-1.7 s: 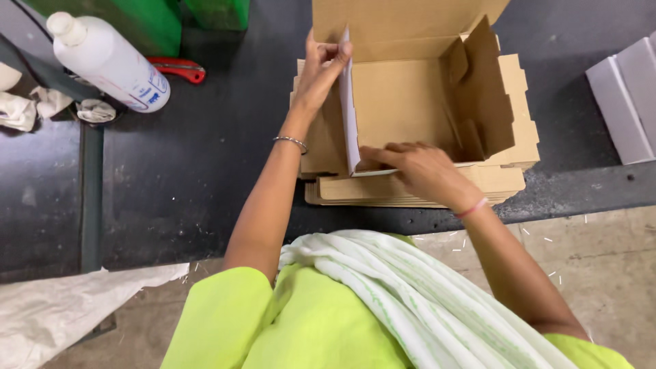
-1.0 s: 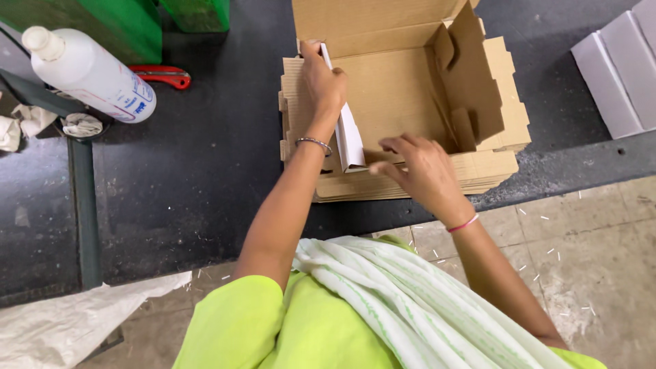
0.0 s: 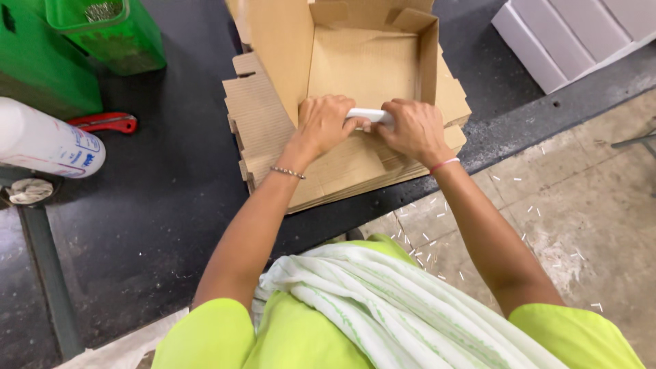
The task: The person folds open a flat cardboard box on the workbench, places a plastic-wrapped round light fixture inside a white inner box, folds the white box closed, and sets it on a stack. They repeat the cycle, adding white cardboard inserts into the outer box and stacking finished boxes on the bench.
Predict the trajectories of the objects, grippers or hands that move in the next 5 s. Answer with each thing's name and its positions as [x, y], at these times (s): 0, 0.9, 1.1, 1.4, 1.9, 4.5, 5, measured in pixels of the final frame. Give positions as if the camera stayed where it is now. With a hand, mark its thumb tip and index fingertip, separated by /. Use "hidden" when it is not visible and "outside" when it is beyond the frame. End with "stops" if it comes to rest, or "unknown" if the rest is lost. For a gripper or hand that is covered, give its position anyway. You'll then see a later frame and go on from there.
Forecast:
white and brown cardboard box: [361, 64] [325, 80] [319, 71] [318, 69] [314, 61] hidden hidden
left hand: [366, 125]/[350, 119] [281, 134]/[292, 127] [300, 132]/[295, 113] [369, 147]/[338, 123] [337, 128]/[330, 121] outside outside
right hand: [375, 127]/[388, 120] [404, 107]/[396, 89] [400, 107]/[387, 74] [405, 91]/[390, 75] [391, 84]/[375, 82] [212, 140]/[203, 130] [125, 263]/[108, 262]

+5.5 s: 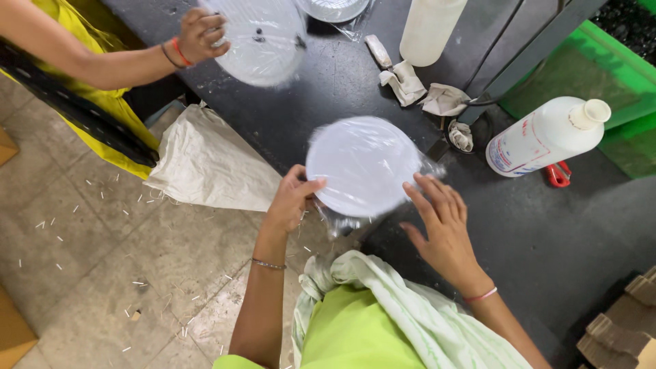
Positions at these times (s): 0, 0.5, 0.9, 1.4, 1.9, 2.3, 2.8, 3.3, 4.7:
plastic-wrapped round white light fixture: [363, 167] [467, 263] outside outside outside outside outside hidden hidden
left hand: [320, 179]/[316, 175] [390, 188]/[398, 203] [508, 318]/[506, 320] outside outside outside outside outside outside
right hand: [408, 226]/[407, 187] [503, 310]/[530, 282] outside outside outside outside outside outside unknown

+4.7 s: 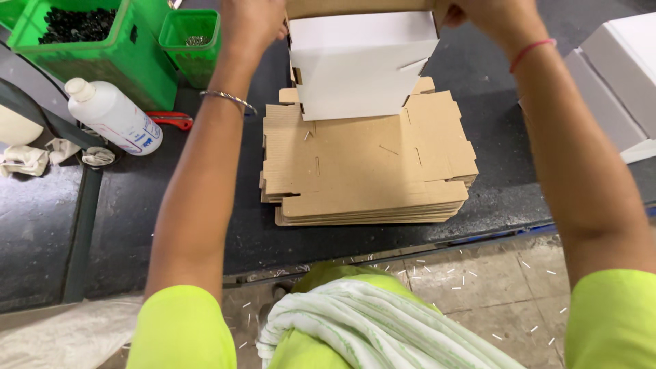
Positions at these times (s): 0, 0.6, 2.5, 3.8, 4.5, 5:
white and brown cardboard box: [361, 64] [359, 65] [371, 80] outside hidden hidden
left hand: outside/[280, 15] [279, 1]/[279, 25] [360, 46]/[340, 34] [257, 198]/[248, 184] [270, 195]/[259, 177] [323, 133]/[304, 107]

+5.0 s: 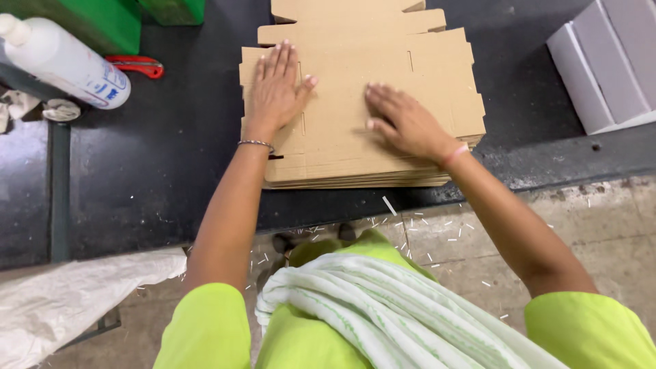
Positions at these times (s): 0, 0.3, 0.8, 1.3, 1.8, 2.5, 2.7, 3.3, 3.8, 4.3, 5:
white and brown cardboard box: [357, 92] [357, 92] [357, 92] [354, 87] [366, 77] [360, 89] [360, 79] [355, 93] [355, 86] [351, 90] [346, 96]
left hand: [314, 78]/[291, 45] [416, 178]/[414, 133] [263, 123]/[222, 105] [249, 124]/[236, 107] [314, 129]/[294, 94] [319, 60]/[285, 52] [295, 38]/[297, 54] [327, 70]/[313, 46] [300, 16]/[303, 23] [273, 14]/[293, 20] [334, 196]/[331, 166]
right hand: [370, 121]/[366, 95] [457, 196]/[444, 196] [478, 120]/[497, 101] [508, 103]/[505, 84] [460, 119]/[460, 98] [428, 50]/[411, 56] [421, 24]/[417, 40] [386, 70]/[397, 42] [406, 18]/[406, 28] [433, 14]/[413, 23] [392, 190]/[398, 174]

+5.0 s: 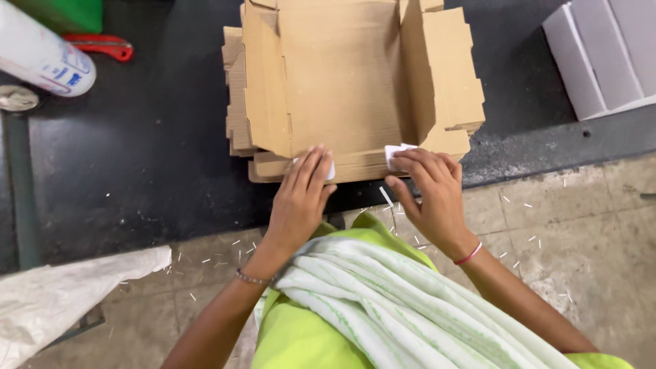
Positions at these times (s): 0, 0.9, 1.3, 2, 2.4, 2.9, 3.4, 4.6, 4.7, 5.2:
white and brown cardboard box: [346, 82] [343, 67] [345, 63] [354, 72] [358, 72] [368, 41] [381, 36] [331, 40] [330, 37] [325, 30]
left hand: [330, 188]/[326, 156] [207, 13]/[243, 11] outside [286, 30]/[275, 28] [310, 48]/[278, 27] [310, 72]/[280, 62] [376, 89]/[357, 82] [306, 100]/[301, 77] [356, 128]/[325, 91] [352, 101]/[339, 105]
right hand: [391, 181]/[396, 163] [377, 140]/[369, 135] [379, 145]/[367, 140] [358, 158]/[327, 131] [342, 163]/[344, 149] [350, 130]/[347, 107] [386, 98]/[397, 93] [419, 90]/[412, 49] [415, 79]/[403, 39] [416, 51]/[397, 51]

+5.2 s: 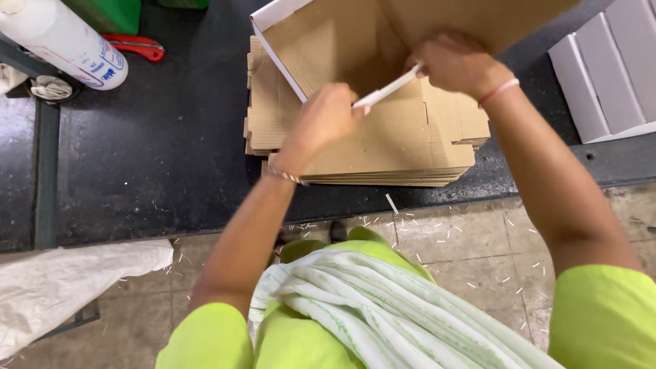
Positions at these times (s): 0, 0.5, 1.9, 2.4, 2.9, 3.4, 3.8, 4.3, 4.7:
white and brown cardboard box: [343, 43] [341, 41] [362, 46] [255, 87] stops
plastic-wrapped round white light fixture: hidden hidden outside outside outside outside [65, 157] [152, 162] [286, 89]
plastic-wrapped round white light fixture: hidden hidden hidden hidden hidden hidden [112, 160] [146, 134] [153, 141]
left hand: [364, 111]/[351, 114] [347, 82]/[345, 77] [406, 142]/[405, 89] outside outside outside [70, 160]/[88, 153] [108, 133]/[112, 134] [104, 137]/[103, 138]
right hand: [427, 69]/[409, 68] [393, 65]/[383, 54] [420, 56]/[435, 67] unknown

